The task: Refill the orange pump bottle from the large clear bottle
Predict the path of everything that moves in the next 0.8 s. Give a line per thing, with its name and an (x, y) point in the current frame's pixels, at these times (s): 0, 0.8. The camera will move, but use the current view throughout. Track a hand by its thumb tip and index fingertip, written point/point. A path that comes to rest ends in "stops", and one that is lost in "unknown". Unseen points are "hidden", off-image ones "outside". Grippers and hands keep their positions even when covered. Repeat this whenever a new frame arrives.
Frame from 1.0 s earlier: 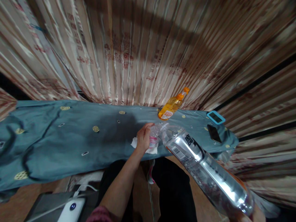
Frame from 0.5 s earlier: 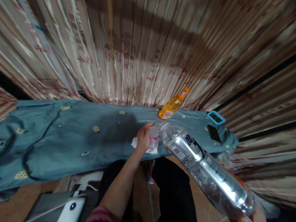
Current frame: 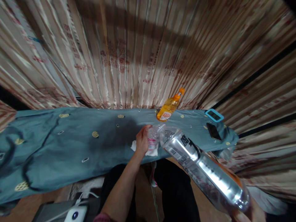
right hand: (231, 205)/(218, 173) (225, 205)/(217, 172)

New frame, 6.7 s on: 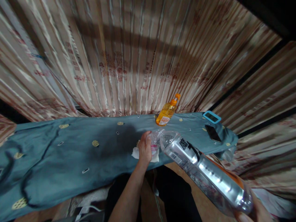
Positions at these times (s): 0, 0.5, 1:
left hand: (148, 135)/(151, 134) (148, 135)/(151, 133) (155, 139)/(152, 131)

